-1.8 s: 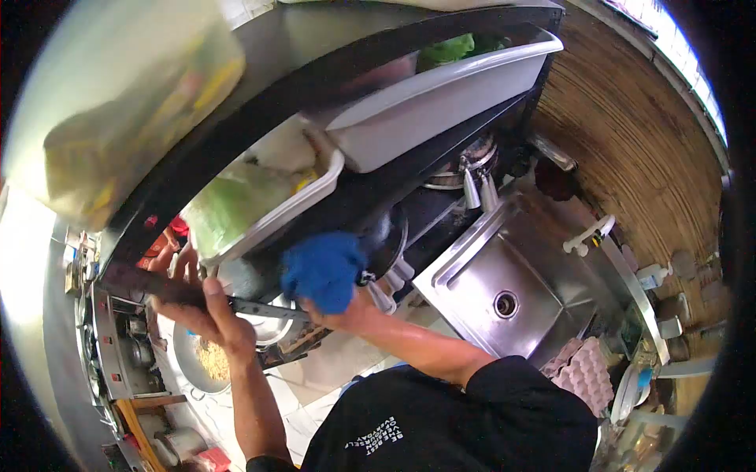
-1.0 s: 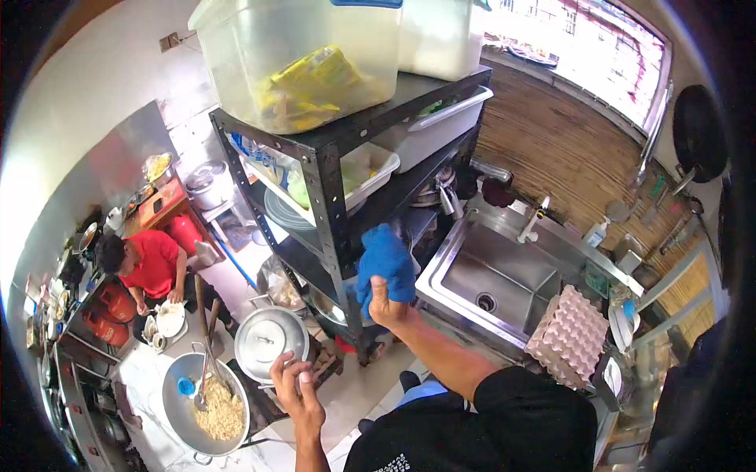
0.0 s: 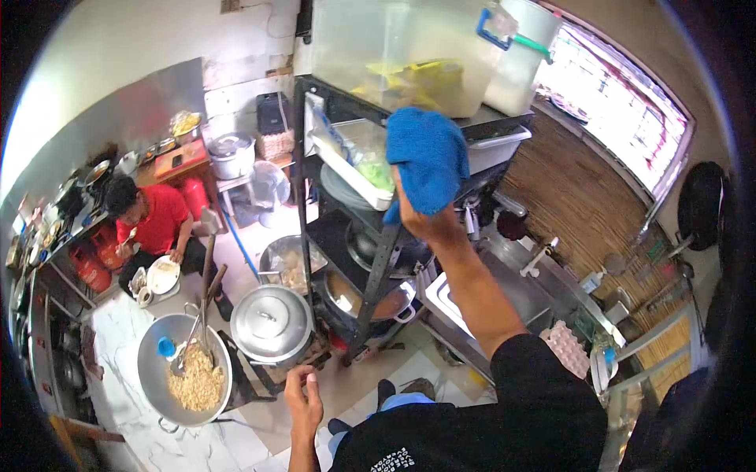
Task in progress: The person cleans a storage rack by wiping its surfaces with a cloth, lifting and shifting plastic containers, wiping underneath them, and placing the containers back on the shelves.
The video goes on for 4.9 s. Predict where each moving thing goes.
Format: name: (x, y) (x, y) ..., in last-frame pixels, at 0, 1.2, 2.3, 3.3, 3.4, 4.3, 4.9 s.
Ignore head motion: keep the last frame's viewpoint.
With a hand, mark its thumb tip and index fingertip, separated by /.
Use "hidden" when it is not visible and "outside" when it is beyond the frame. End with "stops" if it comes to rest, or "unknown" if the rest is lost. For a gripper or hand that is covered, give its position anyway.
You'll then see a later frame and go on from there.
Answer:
blue and gray cleaning cloth: (426, 156) (296, 439) hidden (48, 329) (51, 317) (80, 215) (110, 182)
left hand: (309, 375)/(311, 372) (279, 443)/(287, 438) unknown
right hand: (401, 196)/(390, 174) (280, 438)/(304, 429) unknown

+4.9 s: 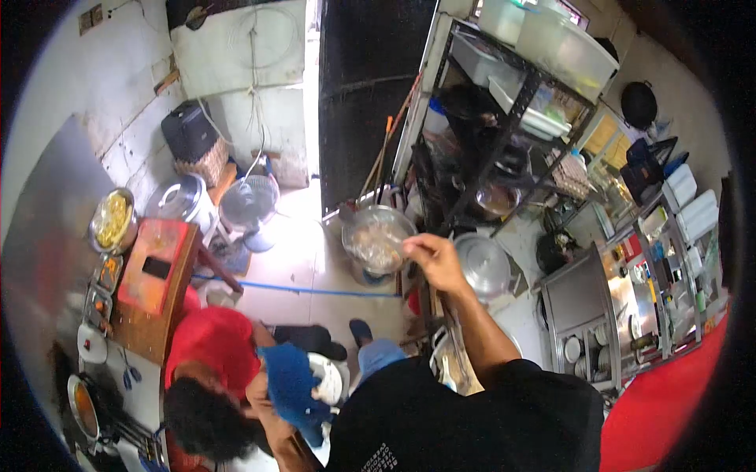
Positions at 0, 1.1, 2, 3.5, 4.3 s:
blue and gray cleaning cloth: (293, 387) (420, 113) (517, 68) (525, 75) (397, 59)
left hand: (310, 390)/(299, 373) (422, 101)/(424, 108) (523, 80)/(524, 78) (521, 89)/(524, 86) (412, 57)/(412, 56)
right hand: (409, 249)/(406, 246) (520, 96)/(534, 91) (520, 101)/(533, 95) (521, 111)/(535, 105) (522, 104)/(529, 111)

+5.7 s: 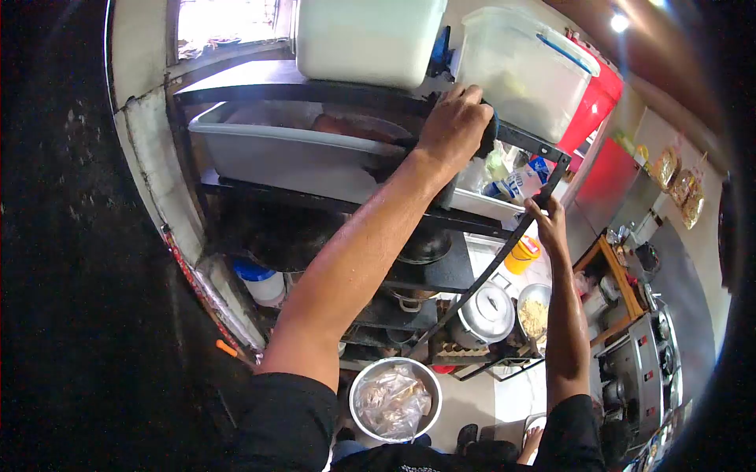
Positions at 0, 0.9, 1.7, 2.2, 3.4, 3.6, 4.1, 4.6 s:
blue and gray cleaning cloth: (482, 136) (170, 60) (268, 96) (260, 79) (273, 101) (295, 94) (210, 94) (172, 133)
left hand: (471, 118)/(482, 117) (173, 59)/(167, 54) (301, 70)/(305, 72) (272, 69)/(268, 75) (297, 68)/(297, 75) (309, 72)/(297, 71) (209, 64)/(210, 67) (143, 101)/(149, 106)

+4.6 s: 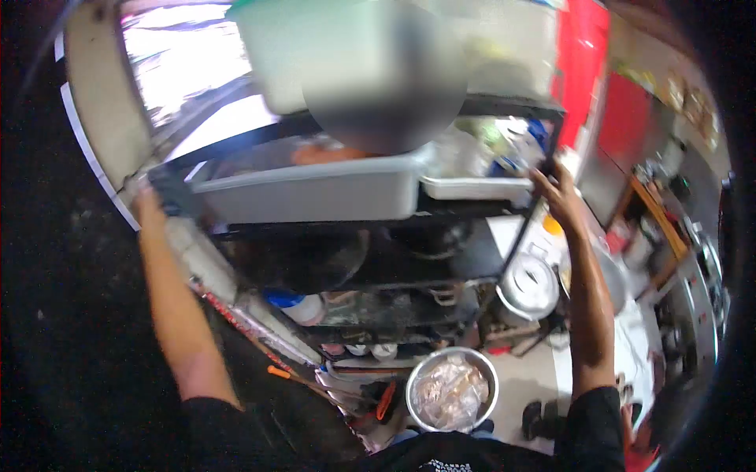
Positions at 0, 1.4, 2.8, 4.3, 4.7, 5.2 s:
blue and gray cleaning cloth: (175, 195) hidden (252, 403) (226, 329) (183, 259) (230, 122)
left hand: (138, 176)/(146, 178) (253, 275)/(249, 250) (208, 455)/(217, 423) (189, 371)/(167, 330) (169, 285)/(167, 239) (240, 119)/(240, 121)
right hand: (532, 171)/(536, 163) (512, 169)/(523, 163) (526, 169)/(528, 166) (530, 180)/(537, 172) (531, 172)/(535, 161) (534, 171)/(536, 170)

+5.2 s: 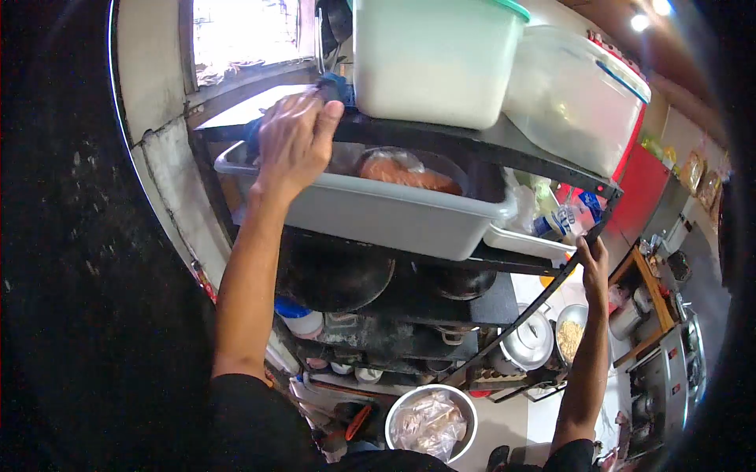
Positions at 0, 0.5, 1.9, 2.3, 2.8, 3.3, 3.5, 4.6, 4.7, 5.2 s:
blue and gray cleaning cloth: (313, 104) (255, 105) (320, 119) (213, 137) (322, 101) (312, 101) (309, 101) (281, 99) (273, 100) (296, 97)
left hand: (332, 105)/(322, 107) (256, 95)/(248, 106) (307, 145)/(314, 117) (215, 116)/(210, 97) (333, 94)/(336, 88) (346, 92)/(358, 91) (333, 95)/(352, 94) (310, 86)/(297, 87) (298, 81)/(279, 86) (297, 95)/(283, 104)

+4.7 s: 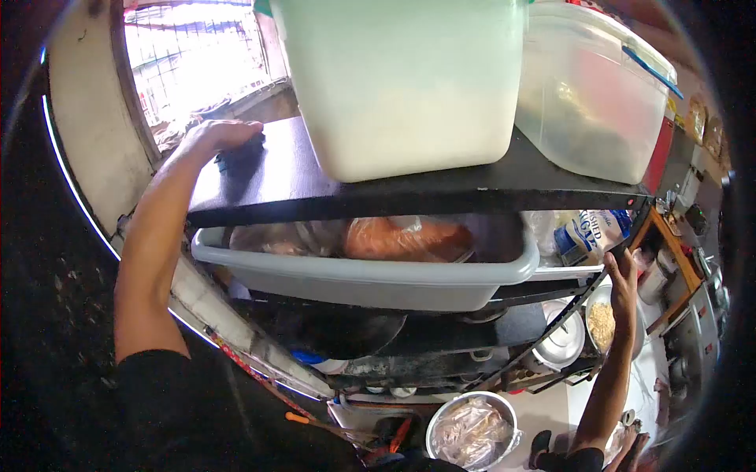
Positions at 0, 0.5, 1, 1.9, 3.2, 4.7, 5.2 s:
blue and gray cleaning cloth: (240, 151) (255, 155) (266, 162) (266, 146) (183, 247) (266, 339) (263, 336)
left hand: (261, 125)/(244, 133) (254, 156)/(245, 164) (266, 162)/(276, 156) (276, 139)/(274, 136) (156, 227)/(156, 212) (258, 330)/(252, 331) (257, 329)/(247, 325)

